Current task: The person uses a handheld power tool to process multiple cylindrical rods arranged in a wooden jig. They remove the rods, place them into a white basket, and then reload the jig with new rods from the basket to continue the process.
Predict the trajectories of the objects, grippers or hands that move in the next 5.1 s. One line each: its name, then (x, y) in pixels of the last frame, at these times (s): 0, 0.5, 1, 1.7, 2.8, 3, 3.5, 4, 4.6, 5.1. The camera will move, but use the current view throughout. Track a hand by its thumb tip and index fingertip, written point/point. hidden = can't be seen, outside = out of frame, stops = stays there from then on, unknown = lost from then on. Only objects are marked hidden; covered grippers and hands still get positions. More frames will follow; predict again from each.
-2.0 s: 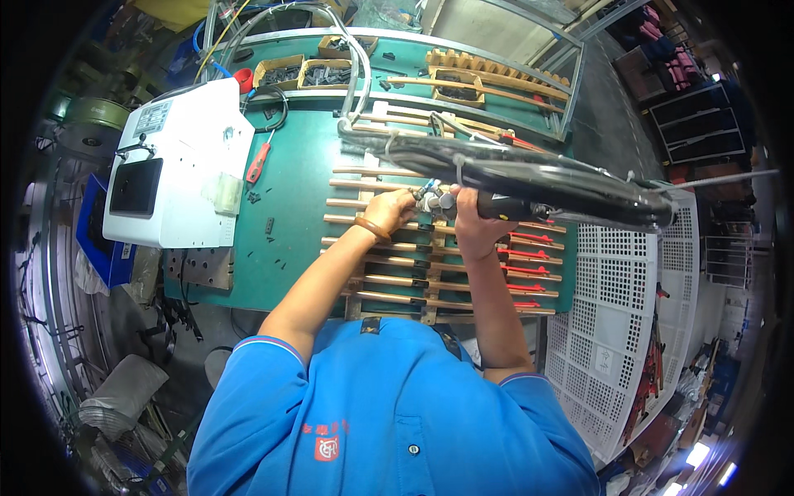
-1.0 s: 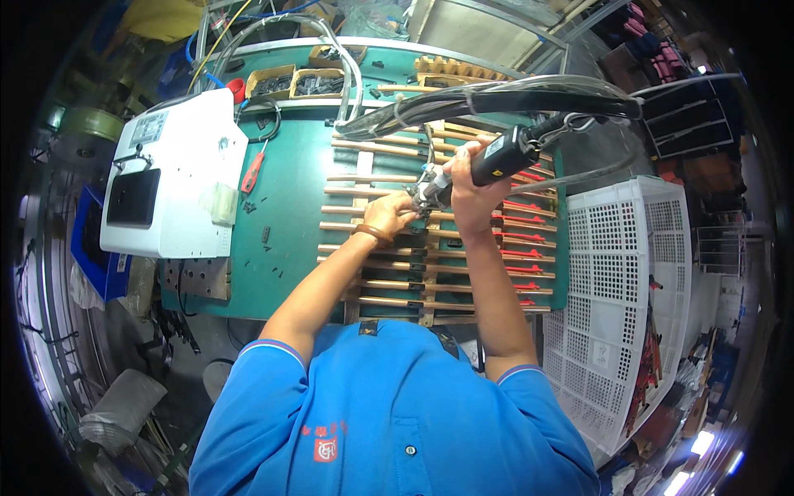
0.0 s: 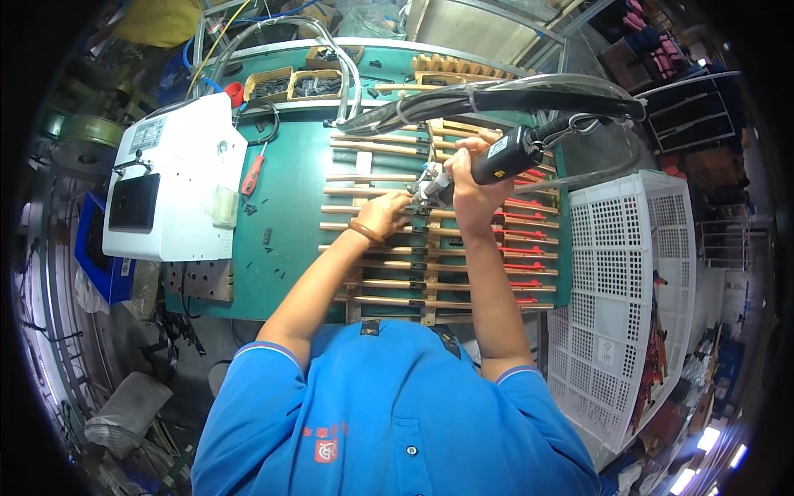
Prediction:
black power screwdriver: (490, 165) (478, 167) (467, 168) (545, 163) (493, 196) (492, 197) (497, 199) (496, 195) (482, 199) (479, 199)
left hand: (406, 217)/(408, 205) (399, 212)/(400, 206) (400, 213)/(399, 206) (401, 224)/(405, 217) (411, 237)/(409, 227) (412, 237)/(408, 226) (411, 238)/(408, 226) (414, 238)/(413, 229) (411, 237)/(409, 229) (396, 235)/(394, 229)
right hand: (457, 153)/(479, 133) (447, 155)/(465, 141) (433, 156)/(442, 150) (520, 137)/(545, 115) (463, 181)/(492, 161) (463, 183)/(491, 163) (466, 185)/(493, 166) (468, 180)/(497, 160) (449, 186)/(479, 168) (439, 189)/(465, 171)

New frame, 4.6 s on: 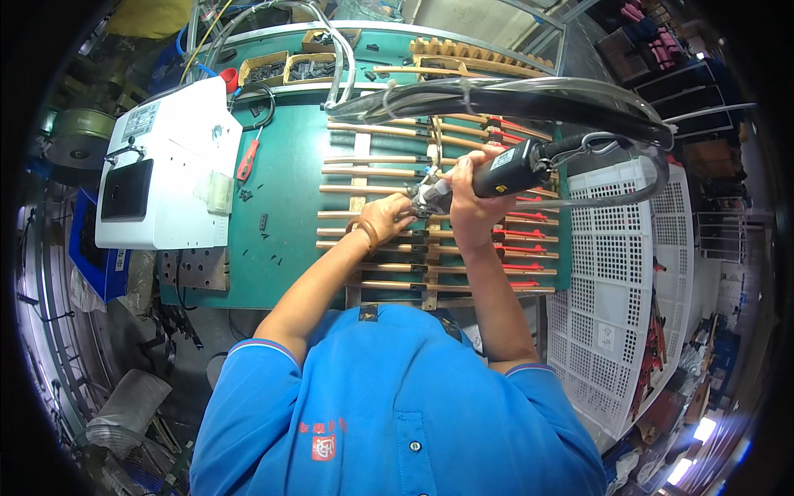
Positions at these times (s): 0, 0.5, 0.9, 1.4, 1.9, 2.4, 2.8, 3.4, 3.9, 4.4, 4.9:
black power screwdriver: (488, 177) (484, 178) (485, 177) (550, 161) (503, 193) (497, 196) (486, 198) (486, 184) (531, 208) (504, 214) (497, 217)
left hand: (412, 219)/(410, 212) (396, 218)/(394, 211) (399, 216)/(394, 211) (407, 231)/(411, 222) (413, 238)/(409, 228) (410, 238)/(409, 229) (406, 238)/(402, 227) (405, 236)/(399, 227) (408, 251)/(410, 238) stops
right hand: (454, 165)/(484, 147) (443, 167)/(470, 149) (449, 164)/(468, 149) (532, 133)/(559, 112) (474, 175)/(507, 154) (468, 180)/(500, 161) (451, 187)/(478, 167) (458, 175)/(471, 163) (507, 188)/(530, 162) (474, 201)/(507, 176) (466, 204)/(496, 182)

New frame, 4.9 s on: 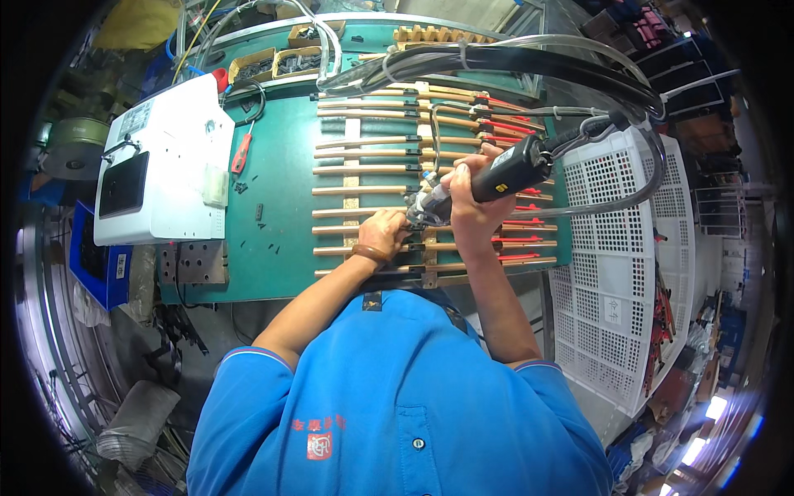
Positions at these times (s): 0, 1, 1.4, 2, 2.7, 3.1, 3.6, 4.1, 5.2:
black power screwdriver: (488, 180) (538, 171) (506, 198) (499, 195) (486, 199) (485, 203) (514, 210) (517, 204) (501, 218)
left hand: (407, 233)/(404, 224) (398, 249)/(399, 238) (409, 249)/(408, 239) (406, 248)/(405, 238) (408, 248)/(404, 236) (409, 247)/(406, 236) (283, 241)/(278, 236) (282, 240)/(282, 228) (404, 256)/(409, 254)
right hand: (456, 169)/(484, 145) (509, 155)/(521, 134) (479, 184)/(500, 161) (470, 181)/(494, 155) (456, 191)/(480, 167) (460, 188)/(481, 169) (496, 188)/(518, 163) (490, 192)/(514, 167) (469, 209)/(493, 180)

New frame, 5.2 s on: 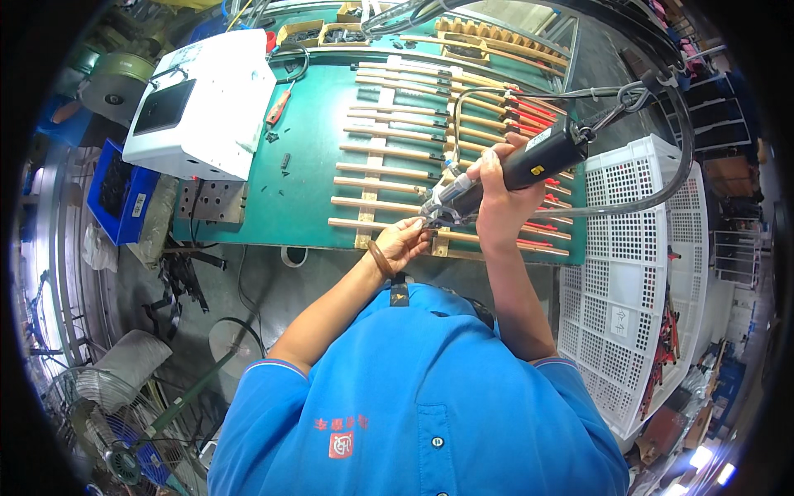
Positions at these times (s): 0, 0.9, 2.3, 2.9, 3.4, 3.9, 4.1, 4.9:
black power screwdriver: (515, 169) (516, 166) (517, 158) (505, 161) (499, 165) (486, 175) (476, 176) (565, 171)
left hand: (419, 222)/(423, 221) (415, 234)/(423, 225) (419, 218)/(419, 204) (429, 219)/(424, 209) (410, 216)/(411, 206) (409, 216)/(407, 207) (408, 215)/(404, 207) (277, 204)/(272, 197)
right hand: (485, 155)/(509, 134) (486, 152)/(512, 132) (494, 145)/(517, 127) (477, 149)/(499, 132) (468, 155)/(494, 132) (453, 165)/(475, 149) (441, 168)/(449, 161) (550, 145)/(580, 119)

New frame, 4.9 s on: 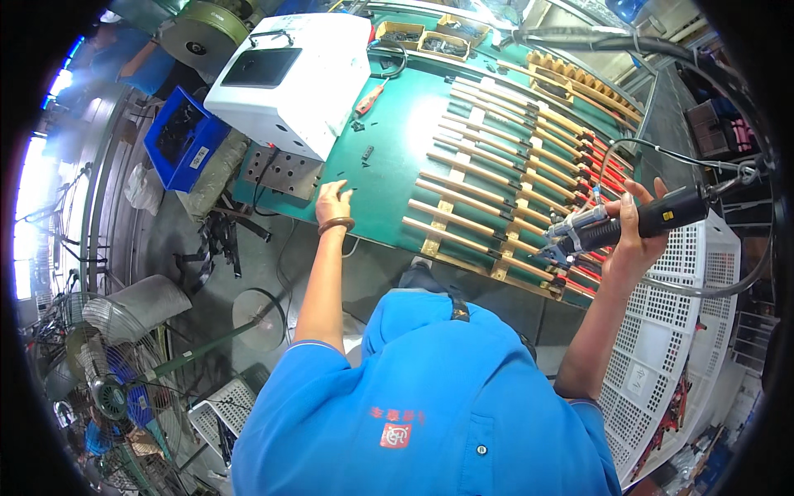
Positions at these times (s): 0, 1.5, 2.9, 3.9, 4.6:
black power screwdriver: (633, 223) (582, 222) (641, 205) (613, 30) (602, 17)
left hand: (348, 191)/(345, 182) (482, 254)/(482, 245) (464, 247)/(469, 237) (471, 244)/(484, 227) (496, 287)/(488, 271)
right hand: (626, 197)/(653, 180) (556, 207)/(583, 188) (622, 174)/(638, 162) (596, 22)/(604, 26) (582, 11)/(591, 14)

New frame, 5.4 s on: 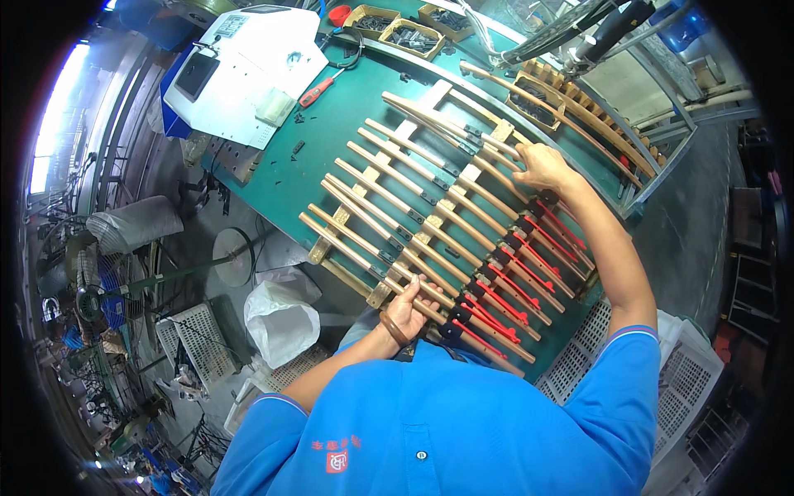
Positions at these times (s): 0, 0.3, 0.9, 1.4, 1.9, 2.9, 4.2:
bunch of rods with red and black fittings: (444, 227) (448, 222) (452, 226) (459, 237) (469, 256) outside (619, 465)
wooden jig frame: (434, 217) (434, 217) (434, 217) (434, 217) (434, 217) hidden (433, 201)
left hand: (414, 276)/(426, 278) (428, 265)/(437, 263) (442, 254)/(457, 254) (448, 253)/(458, 252) (454, 247)/(475, 243) outside/(698, 485) (389, 291)/(389, 278)
right hand: (516, 177)/(525, 160) (510, 188)/(517, 178) (494, 206)/(506, 200) (476, 242)/(467, 214) (476, 259)/(473, 222) unknown

